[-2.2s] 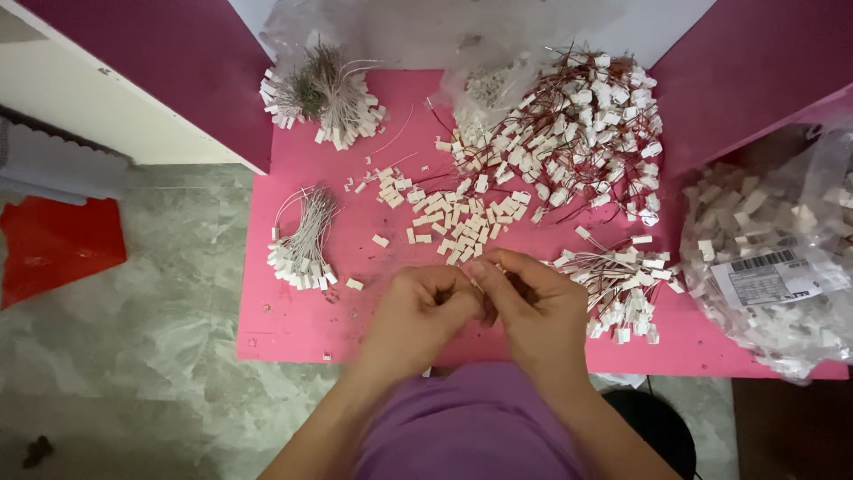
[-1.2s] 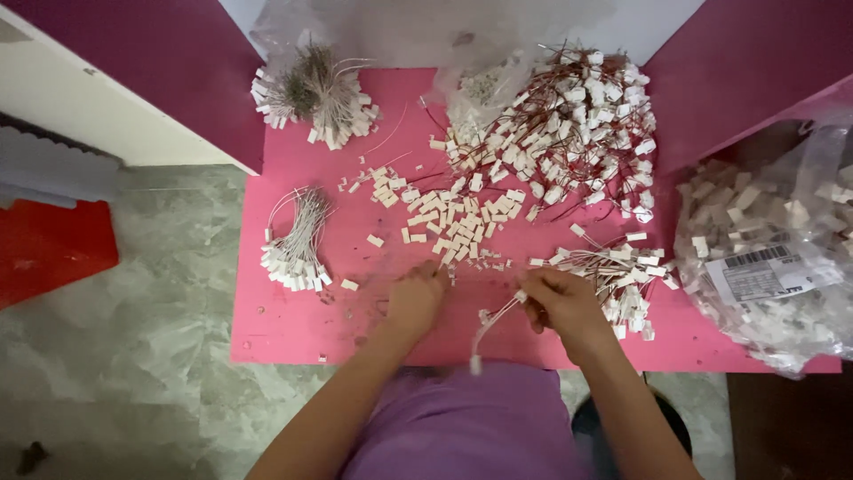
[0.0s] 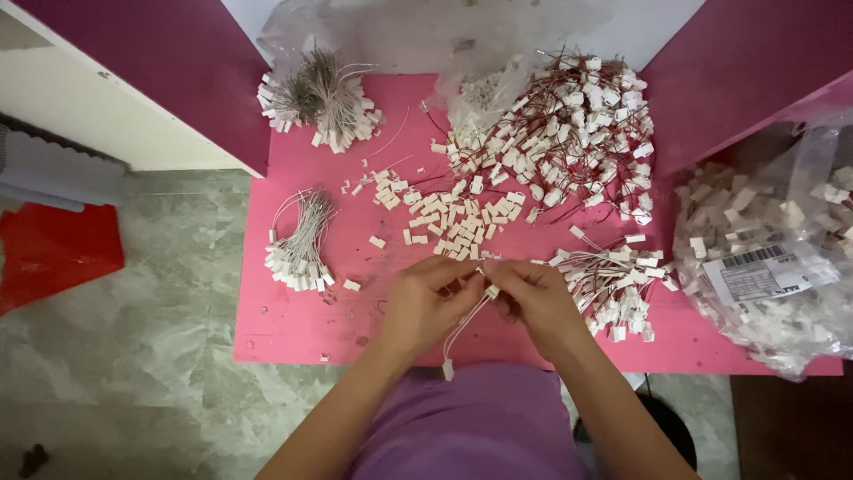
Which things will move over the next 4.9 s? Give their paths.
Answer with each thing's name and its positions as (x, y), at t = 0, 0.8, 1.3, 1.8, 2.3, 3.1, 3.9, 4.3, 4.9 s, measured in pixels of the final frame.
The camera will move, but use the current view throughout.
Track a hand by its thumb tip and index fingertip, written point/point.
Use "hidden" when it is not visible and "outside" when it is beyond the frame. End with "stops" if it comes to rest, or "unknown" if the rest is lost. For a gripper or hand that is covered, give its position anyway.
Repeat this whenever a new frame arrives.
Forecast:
white connector assembly with wires: (476, 309) (495, 285) (494, 292) hidden hidden hidden hidden hidden hidden
red wire with white plug: hidden hidden hidden hidden hidden hidden (469, 258) (470, 241) (484, 319)
left hand: (478, 282)/(479, 262) (482, 296)/(489, 275) (491, 303)/(491, 289) (471, 215)/(471, 211) (470, 211)/(464, 214) (470, 216)/(471, 214) (461, 224)/(472, 222) (475, 251)/(484, 248) (493, 284)/(510, 302)
right hand: (495, 266)/(487, 283) (505, 266)/(509, 277) (498, 270)/(500, 281) (641, 261)/(635, 268) (579, 225)/(575, 218) (521, 217)/(513, 230) (472, 283)/(458, 284) (486, 268)/(471, 266) (511, 264)/(498, 272)

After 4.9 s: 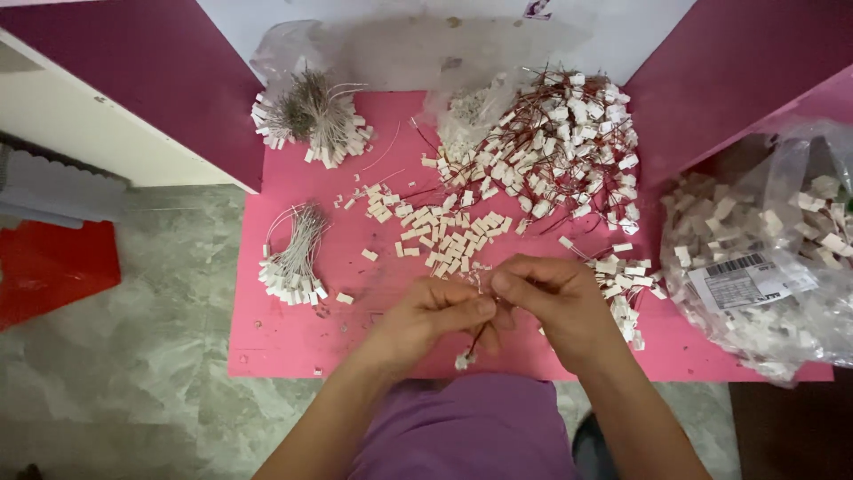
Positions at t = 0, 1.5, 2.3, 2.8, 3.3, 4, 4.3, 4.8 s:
red wire with white plug: (476, 336) (407, 315) (404, 332) (434, 307) hidden hidden hidden hidden
small white connector housing: hidden hidden (496, 222) (482, 257) (470, 269) (483, 277) stops
small white connector housing: hidden hidden (498, 240) (500, 277) (500, 295) (512, 296) stops
left hand: (484, 302)/(501, 319) (439, 310)/(445, 317) (432, 304)/(437, 312) (457, 273)/(464, 282) (445, 279)/(446, 288) (453, 301)/(455, 309) (465, 306)/(461, 310) (462, 302)/(457, 304)
right hand: (502, 281)/(490, 289) (511, 245)/(503, 235) (490, 229)/(492, 218) (494, 255)/(479, 237) (490, 258)/(467, 258) (497, 259)/(497, 274) stops

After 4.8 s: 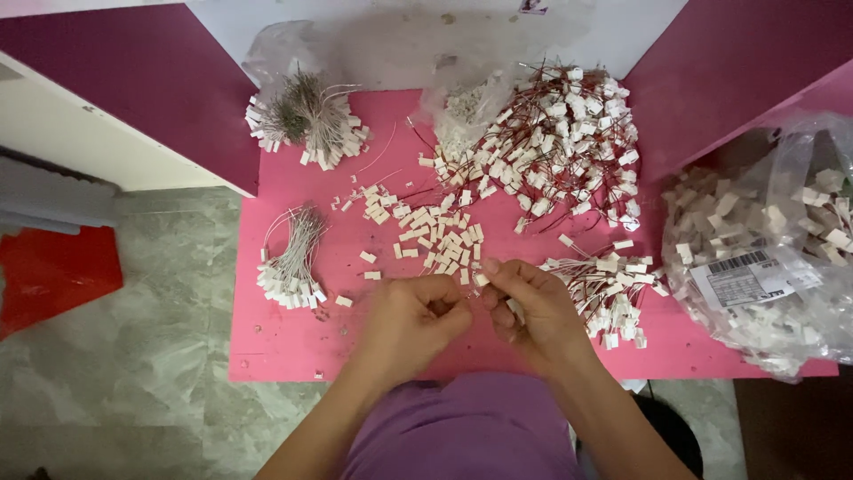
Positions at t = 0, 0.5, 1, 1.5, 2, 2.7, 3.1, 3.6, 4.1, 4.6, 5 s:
red wire with white plug: hidden (418, 342) (440, 320) (476, 313) (503, 308) (471, 318) (449, 325) (455, 330) (459, 333) (463, 336) (449, 346)
small white connector housing: (481, 280) (481, 289) (478, 286) (471, 291) (525, 297) (470, 298) (482, 298) (479, 285) (472, 311) (476, 313) (458, 316)
white wire with white plug: hidden hidden hidden hidden hidden hidden hidden hidden hidden (414, 284) (444, 291)
left hand: (461, 311)/(456, 313) (454, 310)/(451, 320) (455, 300)/(467, 310) (459, 289)/(450, 296) (435, 298)/(432, 287) (452, 291)/(455, 279) (468, 294)/(474, 273) (469, 297)/(472, 278) (452, 306)/(455, 293) (408, 293)/(403, 288) (437, 283)/(446, 284)
right hand: (495, 265)/(496, 284) (494, 268)/(498, 295) (492, 275)/(483, 292) (486, 277)/(480, 313) (533, 285)/(530, 293) (472, 289)/(465, 299) (483, 284)/(478, 292) (493, 274)/(494, 284) (482, 296)/(480, 304) (476, 294)/(478, 308) (453, 297)/(448, 306)

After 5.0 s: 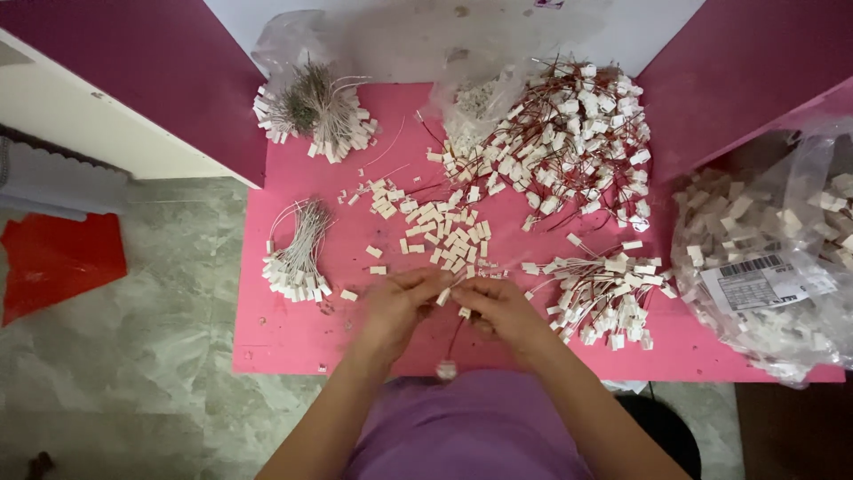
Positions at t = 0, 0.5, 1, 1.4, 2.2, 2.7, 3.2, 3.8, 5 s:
red wire with white plug: (454, 341) (475, 347) (484, 354) (505, 344) (500, 324) (487, 321) (485, 332) (480, 324) (488, 281)
small white connector housing: (464, 312) (472, 320) hidden hidden (511, 295) (508, 290) (507, 287) hidden (511, 274)
small white connector housing: hidden hidden (495, 309) hidden hidden hidden hidden (533, 291) (531, 308)
white wire with white plug: (450, 287) (456, 294) (460, 297) (446, 310) (449, 327) (440, 337) (492, 300) (486, 281) (489, 292)
left hand: (444, 278)/(452, 279) (454, 284)/(462, 280) (452, 277)/(457, 281) (455, 262)/(464, 261) (469, 286)/(485, 297) (469, 293)/(472, 300) (477, 307)/(477, 316) (487, 297)/(484, 308) (478, 296)/(470, 287)
right hand: (459, 292)/(454, 302) (461, 302)/(450, 300) (462, 311)/(451, 308) (487, 316)/(469, 290) (502, 266)/(495, 282) (508, 264)/(495, 272) (515, 256)/(492, 267) (495, 267)/(490, 260) (533, 260)/(510, 253)

